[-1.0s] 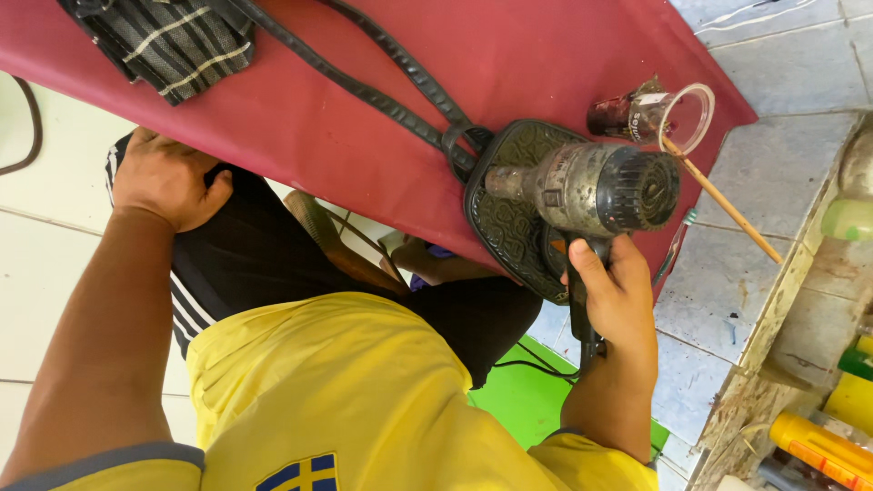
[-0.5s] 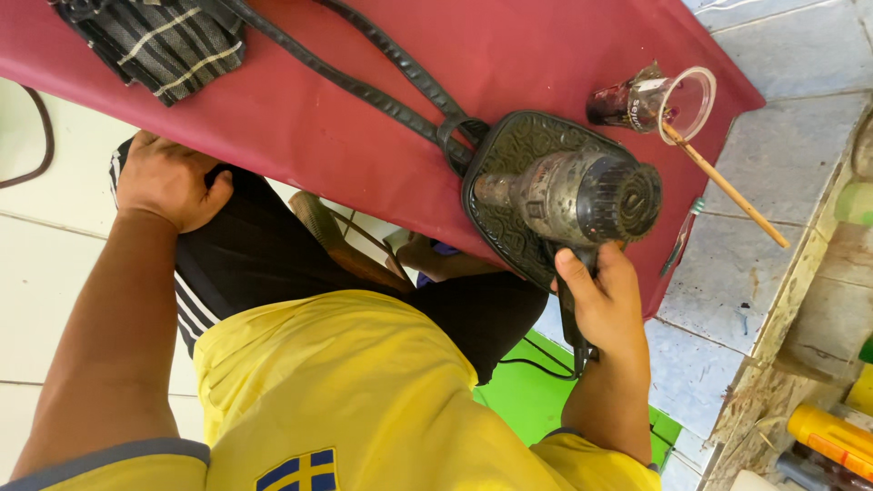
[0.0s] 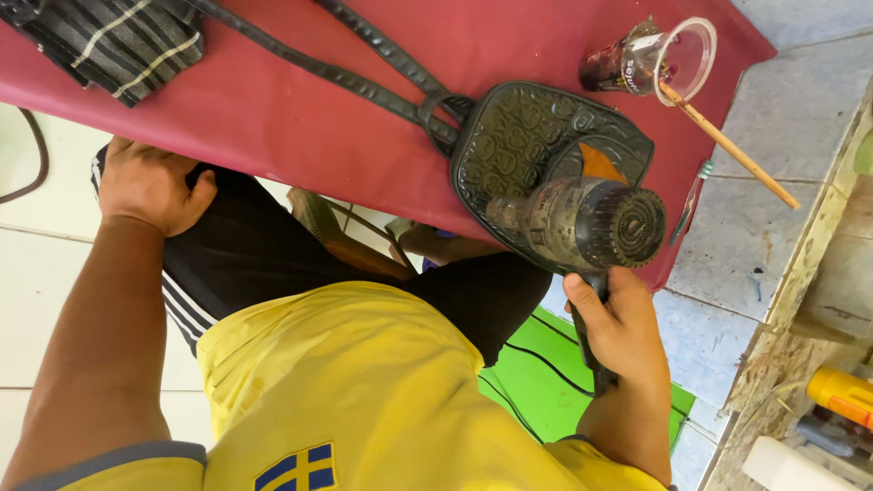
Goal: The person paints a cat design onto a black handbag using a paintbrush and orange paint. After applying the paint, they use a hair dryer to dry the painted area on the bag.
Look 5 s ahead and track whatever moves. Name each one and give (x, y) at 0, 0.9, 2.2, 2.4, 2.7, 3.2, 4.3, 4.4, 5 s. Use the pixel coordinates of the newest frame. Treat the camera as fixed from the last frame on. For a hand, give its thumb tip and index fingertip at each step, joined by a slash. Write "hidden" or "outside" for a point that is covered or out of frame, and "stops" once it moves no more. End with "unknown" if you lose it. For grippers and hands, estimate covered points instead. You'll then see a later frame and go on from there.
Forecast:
worn gray and black hair dryer: (580, 229) (597, 205) (641, 107) (635, 104) (623, 97) (592, 107) (637, 144) (631, 155) (605, 216)
right hand: (570, 276)/(579, 300) (586, 252)/(592, 252) (617, 148)/(615, 163) (614, 145)/(611, 161) (604, 142)/(600, 160) (577, 157)/(575, 172) (616, 183)/(617, 188) (616, 198)/(614, 207) (585, 260)/(593, 267)

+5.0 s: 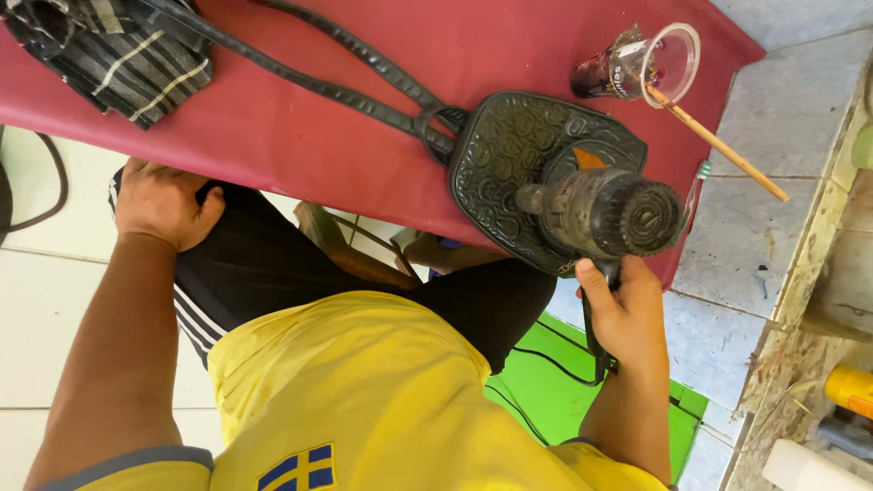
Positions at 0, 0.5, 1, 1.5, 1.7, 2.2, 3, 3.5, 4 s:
worn gray and black hair dryer: (600, 218) (600, 248) (585, 239) (567, 204) (562, 193) (578, 143) (592, 103) (622, 107) (632, 128)
right hand: (583, 262)/(591, 269) (591, 293)/(594, 314) (579, 282)/(578, 299) (559, 250)/(560, 258) (554, 239)/(557, 251) (566, 189)/(567, 199) (573, 149)/(572, 168) (600, 147)/(601, 167) (610, 167)/(610, 176)

